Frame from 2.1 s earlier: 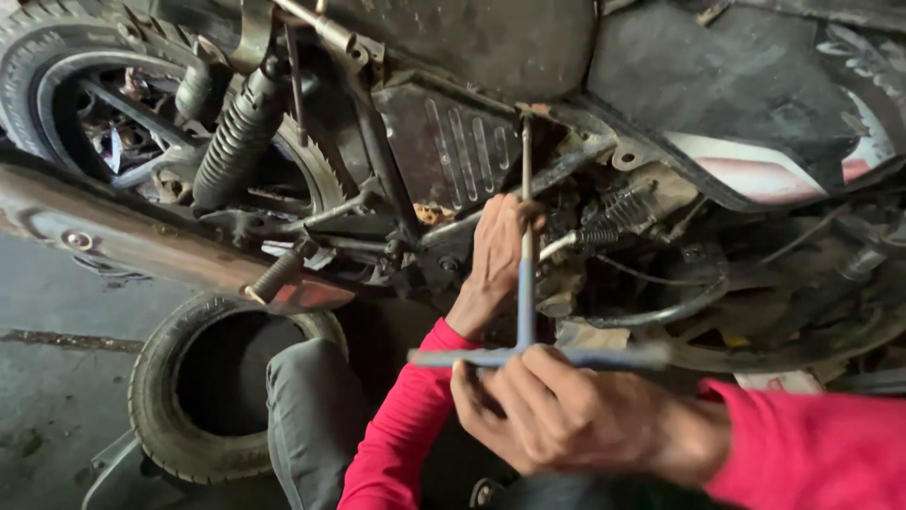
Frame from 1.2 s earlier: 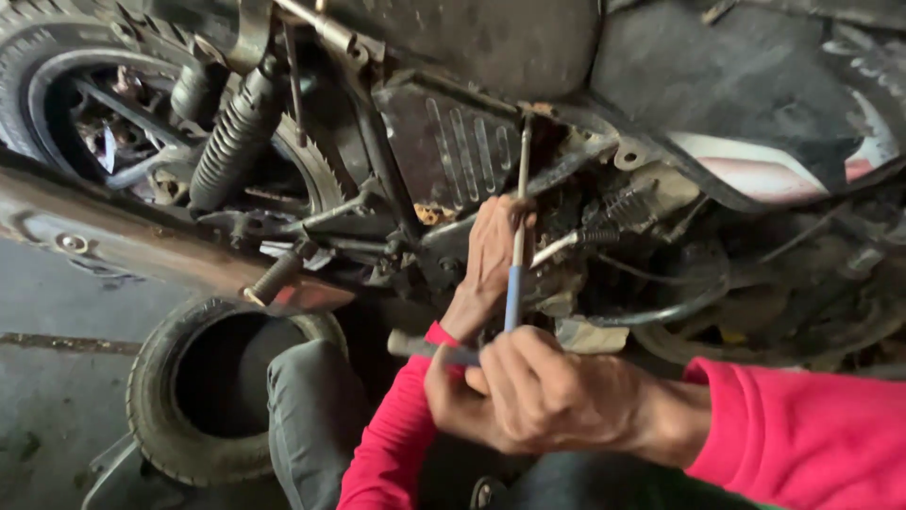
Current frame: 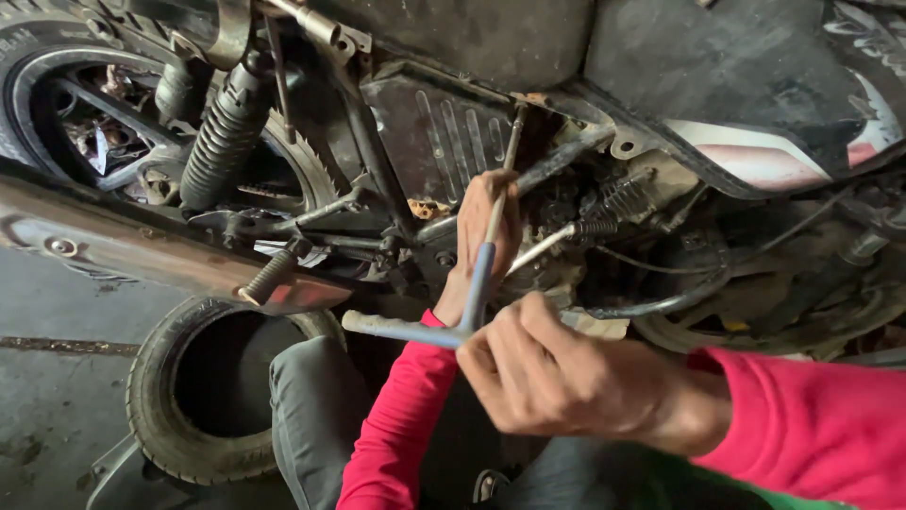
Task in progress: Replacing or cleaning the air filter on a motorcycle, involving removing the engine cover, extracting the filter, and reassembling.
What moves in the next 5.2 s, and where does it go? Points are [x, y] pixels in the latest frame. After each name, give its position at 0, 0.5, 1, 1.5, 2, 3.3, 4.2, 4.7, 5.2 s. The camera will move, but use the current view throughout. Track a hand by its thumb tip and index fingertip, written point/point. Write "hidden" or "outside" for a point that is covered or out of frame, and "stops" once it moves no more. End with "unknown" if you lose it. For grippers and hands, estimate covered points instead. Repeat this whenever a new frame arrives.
T-handle socket wrench with blue grip: [484, 255] [457, 326] [543, 325] [443, 395] [415, 383] [387, 422] [384, 430] hidden hidden
left hand: [510, 187]/[509, 180] [498, 243]/[492, 238] [414, 340]/[412, 330] [325, 229]/[342, 242] [316, 149]/[320, 137] [347, 76]/[342, 64] [362, 77]/[365, 45] [362, 79]/[364, 52] [354, 75]/[365, 41]
right hand: [484, 335]/[506, 317] [461, 417]/[472, 406] [571, 333]/[586, 305] [462, 406]/[466, 386] [426, 393]/[433, 381] [392, 429]/[401, 418] [408, 463]/[415, 446] unknown

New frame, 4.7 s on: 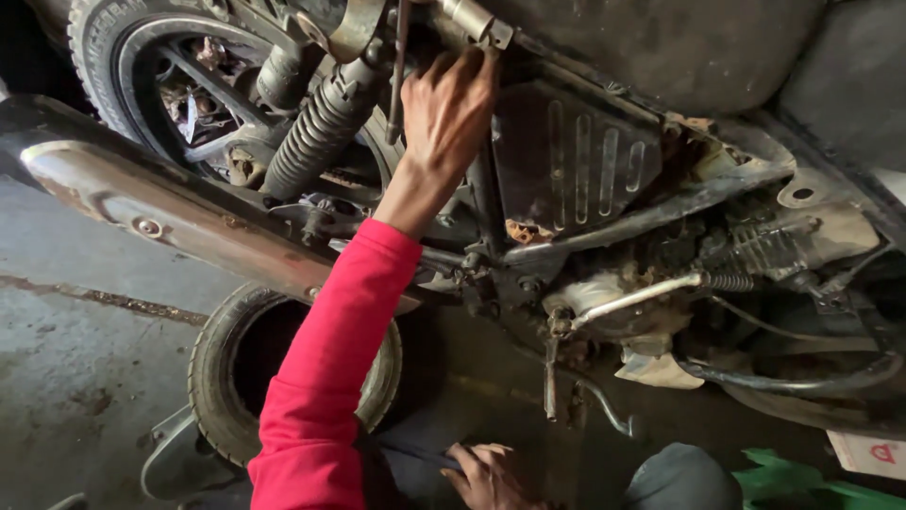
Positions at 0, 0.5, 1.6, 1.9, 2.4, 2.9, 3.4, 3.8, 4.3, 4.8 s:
T-handle socket wrench with blue grip: hidden hidden [613, 425] outside outside hidden hidden [544, 388] [390, 369] [366, 391]
left hand: [475, 82]/[485, 52] [467, 77]/[489, 39] [441, 336]/[446, 335] outside unknown

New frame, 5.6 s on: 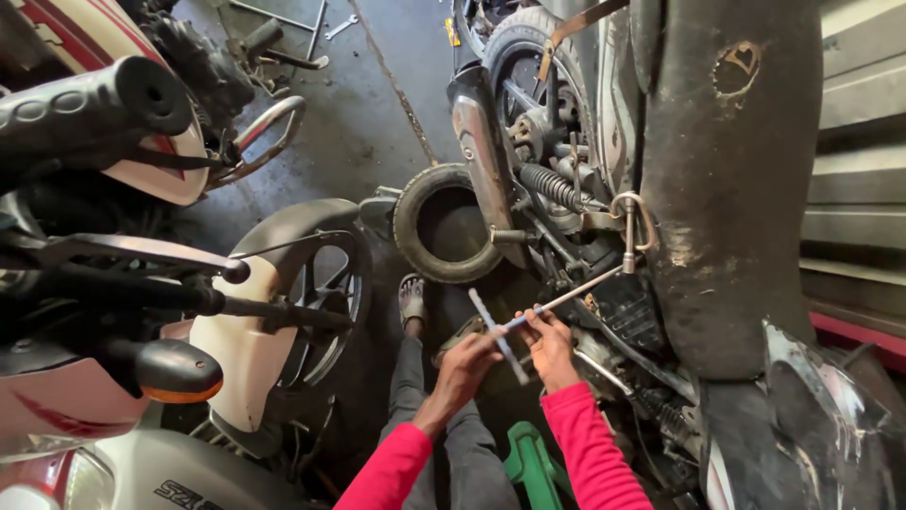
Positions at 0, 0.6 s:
left hand: [497, 353]/[502, 329] [477, 349]/[472, 333]

